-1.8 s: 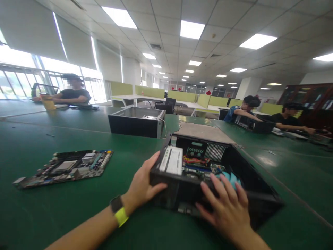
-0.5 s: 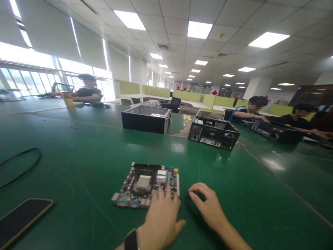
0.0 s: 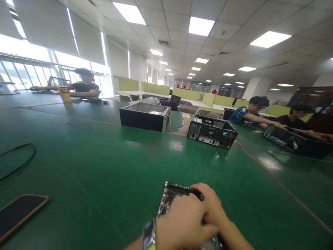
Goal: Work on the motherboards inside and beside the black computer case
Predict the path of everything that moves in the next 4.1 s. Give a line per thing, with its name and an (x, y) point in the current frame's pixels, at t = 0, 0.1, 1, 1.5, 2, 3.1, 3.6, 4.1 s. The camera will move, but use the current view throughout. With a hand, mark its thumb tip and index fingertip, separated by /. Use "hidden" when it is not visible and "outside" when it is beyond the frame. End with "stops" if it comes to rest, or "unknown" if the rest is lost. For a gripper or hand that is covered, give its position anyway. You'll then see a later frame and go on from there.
left hand: (208, 222)/(202, 217) (184, 194)/(181, 190) (167, 184)/(169, 185) (166, 184)/(169, 185) (166, 185)/(168, 186) (166, 186)/(170, 184) unknown
right hand: (192, 195)/(189, 190) (193, 194)/(190, 189) (197, 192)/(193, 193) (196, 191)/(192, 193) (196, 192)/(193, 192) (196, 193)/(193, 194) (204, 177)/(201, 179) (207, 174)/(204, 177)

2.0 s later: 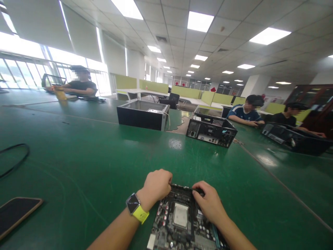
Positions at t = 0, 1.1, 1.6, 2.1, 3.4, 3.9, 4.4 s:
loose black motherboard: (186, 222) (185, 220) (186, 219) (186, 219) (115, 155) (114, 154) (113, 151)
right hand: (196, 192)/(193, 192) (196, 193)/(193, 194) (204, 177)/(201, 179) (207, 174)/(204, 176) (209, 174)/(205, 178) (209, 173)/(206, 175) (209, 140)/(211, 135)

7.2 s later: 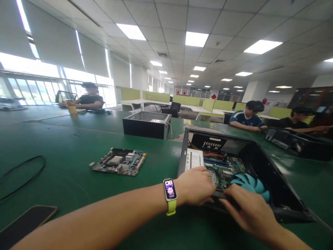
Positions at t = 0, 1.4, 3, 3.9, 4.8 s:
black open computer case with teal fan: (234, 177) (224, 181) (199, 199) stops
right hand: (225, 201)/(225, 200) (217, 194)/(218, 198) (207, 182)/(205, 180) (208, 183)/(207, 179) (201, 177)/(206, 176)

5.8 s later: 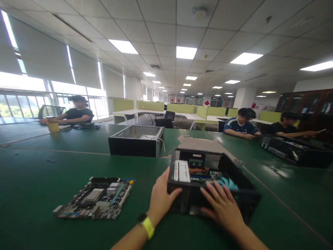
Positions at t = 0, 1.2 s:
black open computer case with teal fan: (209, 183) (211, 164)
loose black motherboard: (99, 198) outside
left hand: (178, 192)/(168, 172) outside
right hand: (207, 209)/(200, 192) outside

